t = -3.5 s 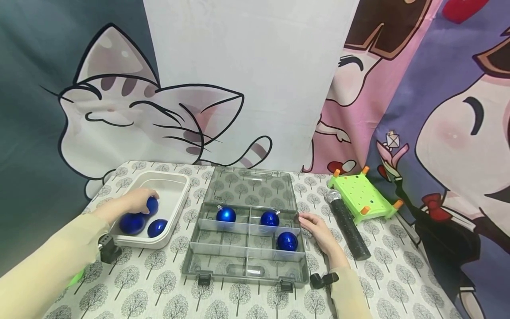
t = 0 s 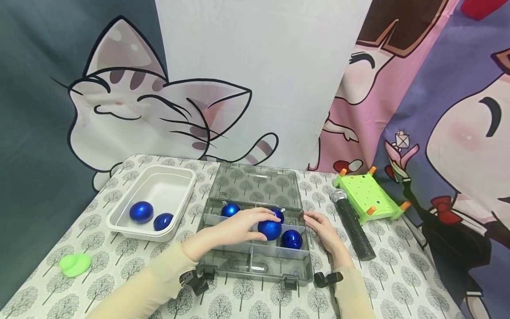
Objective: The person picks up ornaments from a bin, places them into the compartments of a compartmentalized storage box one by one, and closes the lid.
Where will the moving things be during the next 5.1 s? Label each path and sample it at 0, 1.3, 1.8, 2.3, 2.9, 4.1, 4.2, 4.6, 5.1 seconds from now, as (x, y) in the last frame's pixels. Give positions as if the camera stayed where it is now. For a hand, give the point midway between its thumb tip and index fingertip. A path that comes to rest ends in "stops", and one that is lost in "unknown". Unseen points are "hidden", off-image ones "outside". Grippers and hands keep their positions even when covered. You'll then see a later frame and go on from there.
glittery blue ball ornament: (269, 229) (269, 234) (269, 235) (268, 237) (264, 238) stops
left hand: (273, 231) (275, 233) (274, 238) (274, 237) (268, 226) (186, 195) (181, 196) (175, 204) (173, 214)

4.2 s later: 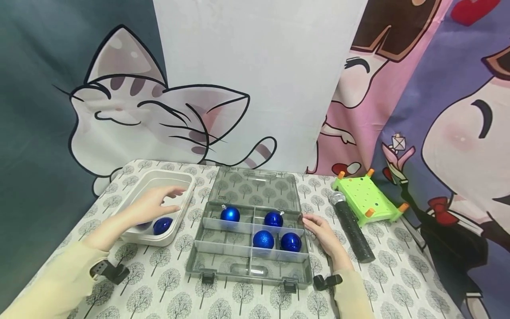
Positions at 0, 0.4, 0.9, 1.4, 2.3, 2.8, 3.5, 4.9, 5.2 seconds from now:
shiny dark blue ball ornament: (163, 228) (163, 228) (163, 228) (163, 228) (163, 225) (164, 221) (163, 199) (220, 199) (231, 208)
left hand: (180, 199) (174, 207) (172, 217) (171, 222) (168, 227) (169, 224) (170, 200) (224, 201) (236, 211)

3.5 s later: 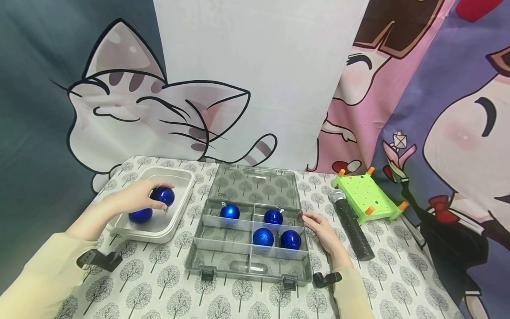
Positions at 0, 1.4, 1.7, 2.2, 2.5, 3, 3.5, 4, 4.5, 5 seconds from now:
shiny dark blue ball ornament: (163, 197) (220, 197) (231, 206) (242, 221) (243, 228) (244, 232) stops
left hand: (169, 197) (224, 199) (236, 209) (246, 226) (247, 232) (249, 237) stops

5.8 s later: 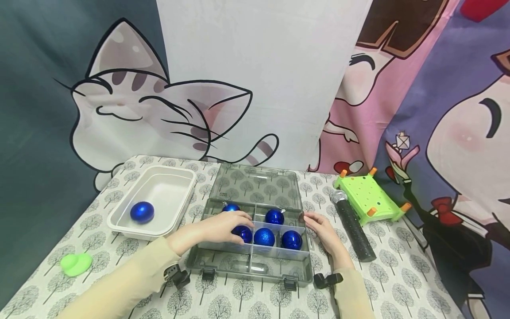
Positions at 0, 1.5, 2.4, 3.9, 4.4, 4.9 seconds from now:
matte blue ball ornament: (142, 213) (142, 213) (142, 213) (141, 216) (146, 202) (153, 190)
left hand: (248, 237) (171, 196) (155, 207) (143, 218) (149, 203) (158, 190)

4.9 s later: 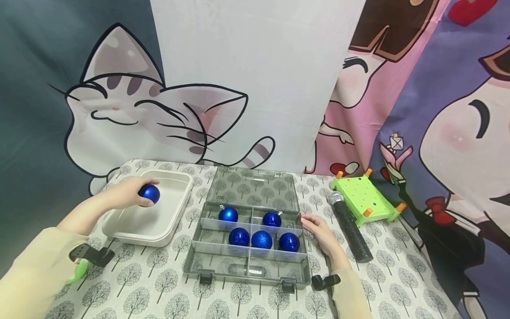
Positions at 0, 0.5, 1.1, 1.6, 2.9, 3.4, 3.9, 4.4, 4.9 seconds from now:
matte blue ball ornament: (149, 194) (165, 190) (197, 200) (211, 214) (216, 230) (215, 231) (213, 235) (208, 236) (208, 236)
left hand: (155, 194) (172, 190) (204, 200) (218, 217) (221, 231) (221, 231) (219, 231) (218, 224) (216, 208)

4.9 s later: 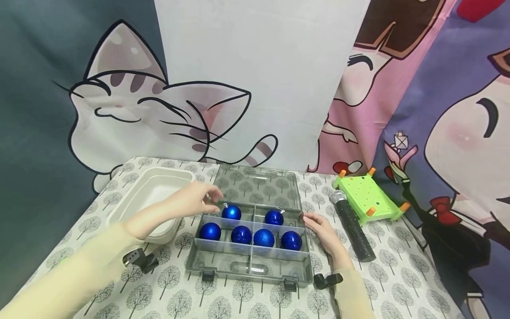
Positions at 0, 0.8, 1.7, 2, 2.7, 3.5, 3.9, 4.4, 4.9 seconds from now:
translucent gray storage box lid: (255, 187) (255, 187) (255, 187) (255, 187) (255, 187) (256, 186) (257, 185) (257, 179) (258, 172)
left hand: (218, 206) (218, 169) (216, 166) (216, 170) (217, 177) (212, 186) (212, 185) (212, 179) (210, 174)

